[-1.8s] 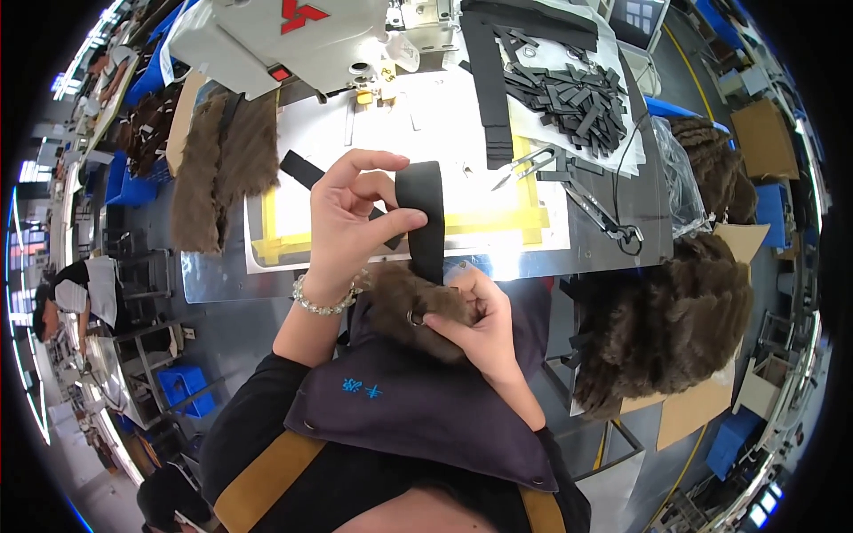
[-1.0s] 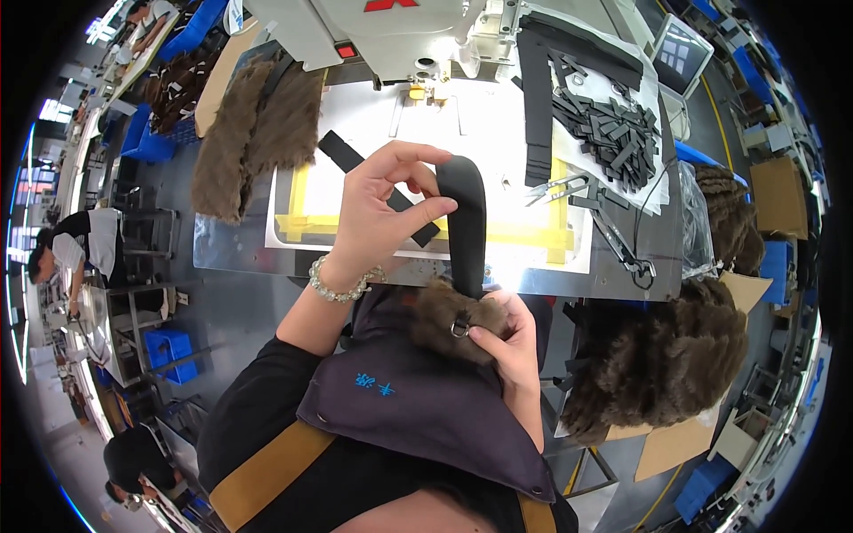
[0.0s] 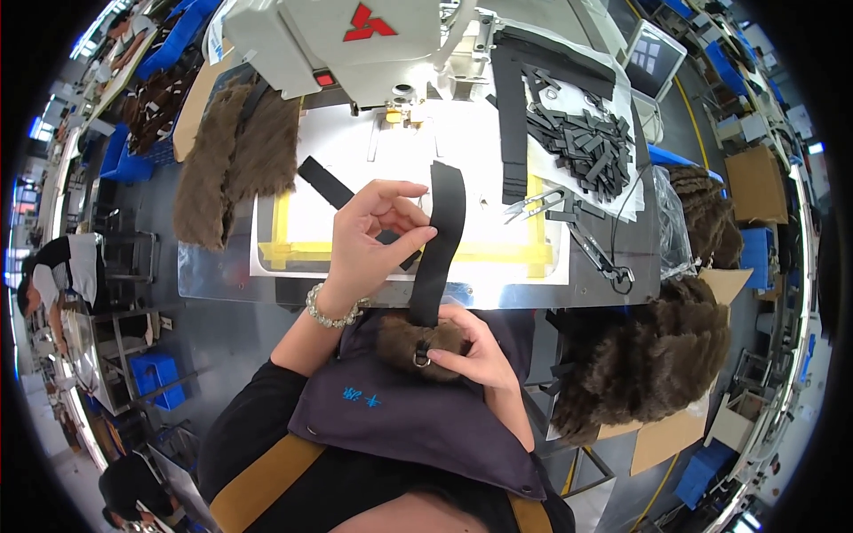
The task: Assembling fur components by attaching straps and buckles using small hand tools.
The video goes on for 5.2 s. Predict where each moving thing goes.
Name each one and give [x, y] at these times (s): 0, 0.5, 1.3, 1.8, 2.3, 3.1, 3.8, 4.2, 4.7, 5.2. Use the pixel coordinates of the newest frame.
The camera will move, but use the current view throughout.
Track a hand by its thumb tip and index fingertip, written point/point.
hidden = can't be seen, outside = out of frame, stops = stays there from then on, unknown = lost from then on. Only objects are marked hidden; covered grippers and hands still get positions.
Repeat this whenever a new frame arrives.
brown fur piece with black strap and metal ring: [416, 346] [414, 343] [461, 323] [467, 321] [473, 326] [409, 316] [378, 311] [380, 307] [384, 307] [387, 305]
left hand: [428, 232]/[422, 192] [408, 234]/[399, 196] outside outside outside [384, 304]/[387, 283] [369, 312]/[356, 293] [372, 308]/[362, 289] [370, 306]/[358, 287] [374, 301]/[365, 285]
right hand: [430, 353]/[429, 312] [427, 350]/[420, 293] [487, 333]/[488, 278] [494, 336]/[498, 274] [498, 341]/[508, 276] [681, 138]/[681, 123] [629, 115]/[661, 107] [628, 111]/[659, 101] [643, 71]/[655, 49] [641, 110]/[664, 96]

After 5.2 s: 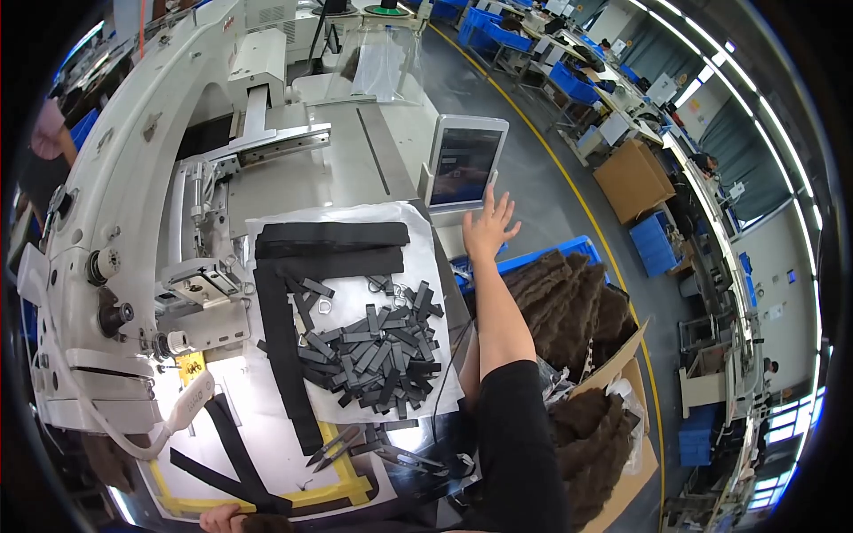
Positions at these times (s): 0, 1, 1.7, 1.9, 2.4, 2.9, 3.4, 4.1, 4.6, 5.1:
brown fur piece with black strap and metal ring: [267, 525] [266, 524] [270, 527] [271, 528] outside outside outside outside [358, 495] [354, 480]
left hand: [255, 525]/[243, 514] [254, 524]/[242, 514] [258, 527]/[244, 513] [254, 527]/[244, 515] [271, 524]/[265, 521] [280, 521]/[272, 517] [280, 530]/[271, 524] outside [366, 483]/[363, 464] [356, 501]/[361, 471]
right hand: [470, 214]/[493, 187] [469, 210]/[489, 190] [483, 214]/[504, 193] [514, 205]/[537, 179] [365, 492]/[326, 471] outside/[315, 527] [290, 525]/[273, 501] outside/[351, 524] [356, 445]/[358, 435] [338, 452]/[334, 436]

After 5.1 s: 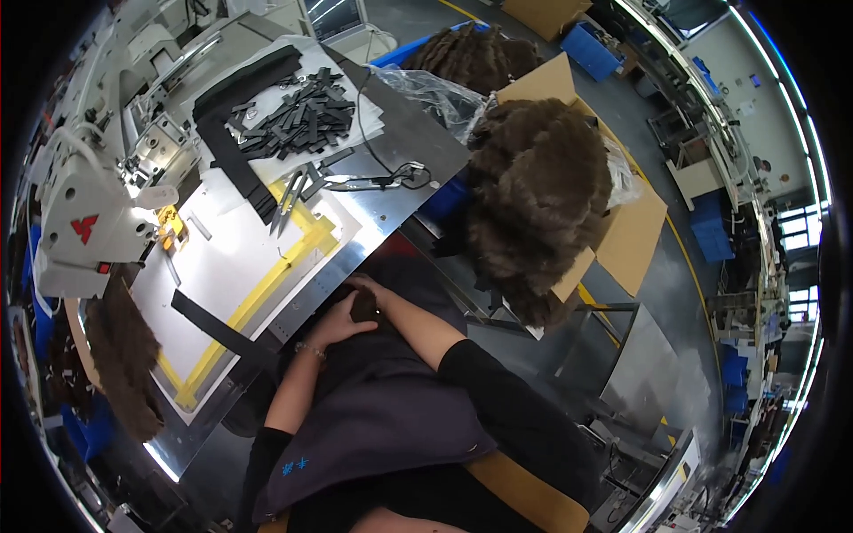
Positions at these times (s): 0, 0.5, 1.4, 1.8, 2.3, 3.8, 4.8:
brown fur piece with black strap and metal ring: [364, 306] [318, 336] [246, 319] stops
stack of brown fur pieces with straps: [537, 197] [537, 197] [537, 197] [535, 198] [509, 201] [544, 237] [550, 216]
left hand: [373, 324]/[366, 293] [300, 334]/[267, 276] [487, 118]/[483, 68] [553, 145]/[533, 108] [538, 148]/[517, 117] [592, 186]/[540, 166] [435, 228]/[436, 214]
right hand: [345, 295]/[335, 282] [349, 274]/[344, 274] [585, 246]/[606, 234] [593, 220]/[588, 228] [552, 196]/[569, 207] [584, 249]/[571, 242] [601, 182]/[607, 164]

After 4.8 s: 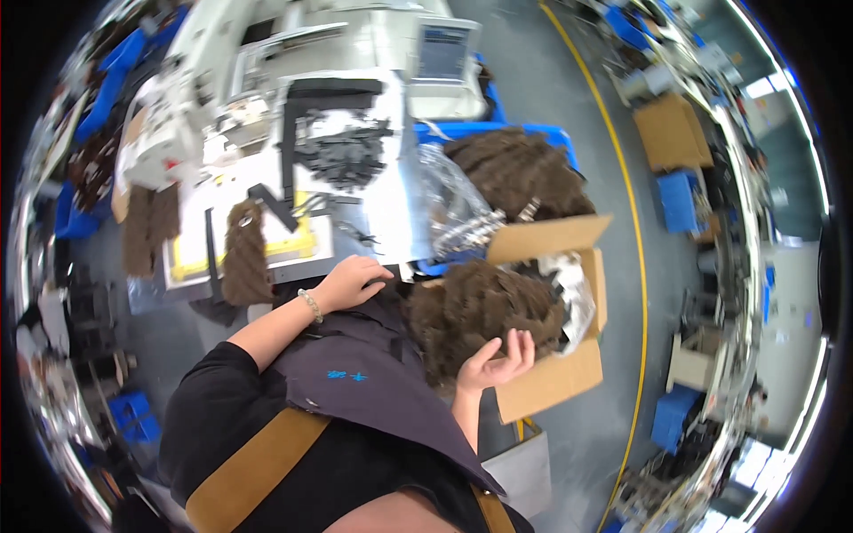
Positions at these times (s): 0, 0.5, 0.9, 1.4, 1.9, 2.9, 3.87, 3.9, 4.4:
brown fur piece with black strap and metal ring: [245, 253] [245, 253] [245, 253] [245, 253] [245, 253] [248, 253] [235, 289] [233, 288] [225, 266]
left hand: [381, 285]/[388, 278] [234, 274]/[215, 250] [241, 281]/[225, 252] [242, 279]/[224, 252] [243, 279]/[233, 254] [241, 292]/[239, 286] [231, 283]/[232, 279] [230, 281]/[230, 277] [222, 274]/[230, 266]
right hand: [499, 339]/[514, 331] [311, 270]/[301, 250] [289, 263]/[298, 231] [300, 240]/[310, 221] [312, 242]/[323, 218] [275, 279]/[282, 258] [248, 296]/[235, 252] [247, 301]/[233, 255] [234, 293]/[240, 266]

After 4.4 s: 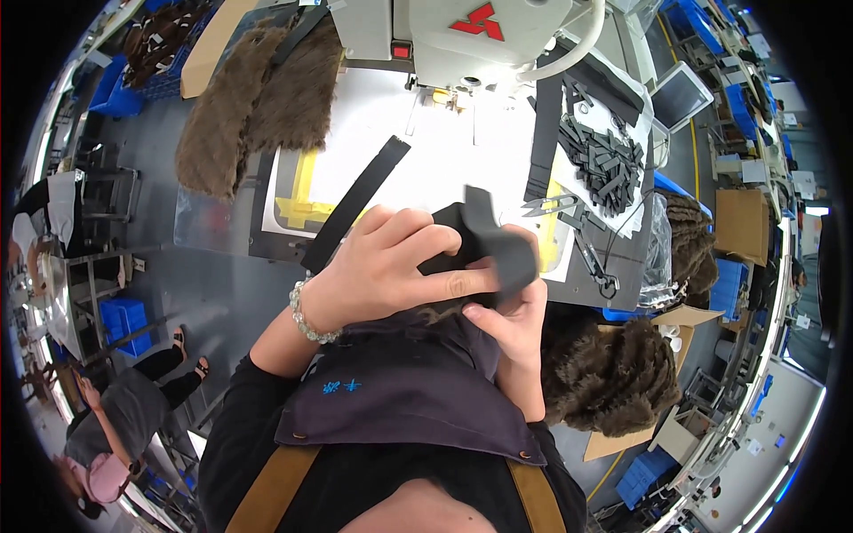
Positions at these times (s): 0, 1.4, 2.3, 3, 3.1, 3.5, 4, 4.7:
brown fur piece with black strap and metal ring: [450, 260] [482, 312] [463, 294] [457, 270] [458, 274] [456, 285] [455, 288] [466, 270]
left hand: [443, 272]/[490, 275] [470, 316]/[493, 291] [458, 286]/[475, 257] [448, 264]/[462, 214] [447, 268]/[458, 214] [445, 286]/[458, 227] [439, 286]/[451, 229] [424, 265]/[445, 254]
right hand: [459, 312]/[479, 269] [576, 288]/[572, 269] [524, 251]/[547, 212] [495, 259]/[491, 232] [493, 270]/[490, 237] [488, 279]/[491, 239] [495, 283]/[496, 239] [494, 276]/[496, 226]

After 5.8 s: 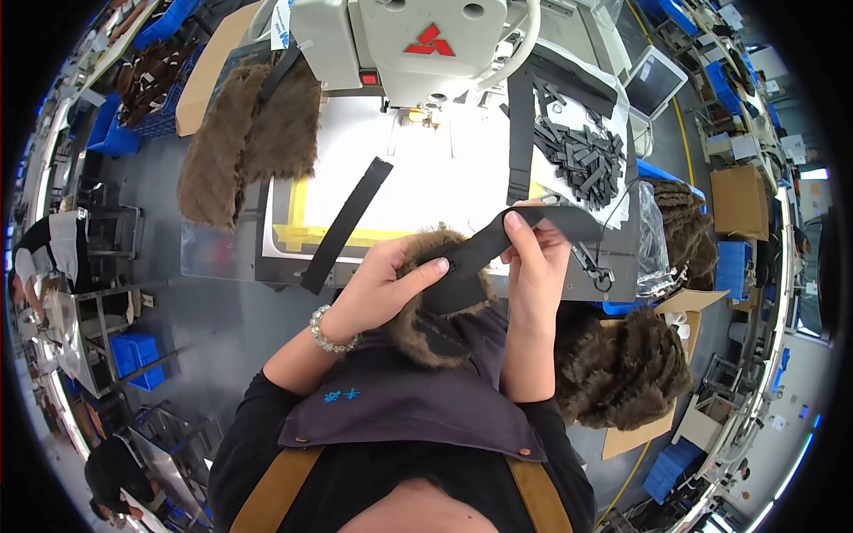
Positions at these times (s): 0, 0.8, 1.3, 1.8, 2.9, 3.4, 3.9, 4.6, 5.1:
brown fur piece with black strap and metal ring: [444, 296] [444, 309] [447, 312] [458, 325] [459, 332] [460, 335] [453, 333] stops
thread snips with black grip and ring: [585, 260] [584, 250] [598, 258] [563, 298] [533, 300] [532, 302] [534, 298] [529, 304] [526, 305]
left hand: [445, 268]/[459, 245] [446, 291]/[465, 254] [446, 295]/[466, 259] [467, 311]/[491, 277] [475, 317]/[499, 283] [469, 321]/[495, 287] [461, 321]/[487, 287] [468, 319]/[492, 286] [464, 325]/[490, 293]
right hand: [504, 218]/[507, 218] [585, 256]/[604, 245] [599, 278]/[601, 262] [526, 323]/[521, 265] [529, 313]/[528, 279] [531, 316]/[535, 279] [521, 312]/[528, 274] [531, 313]/[532, 288] [530, 311]/[530, 286]

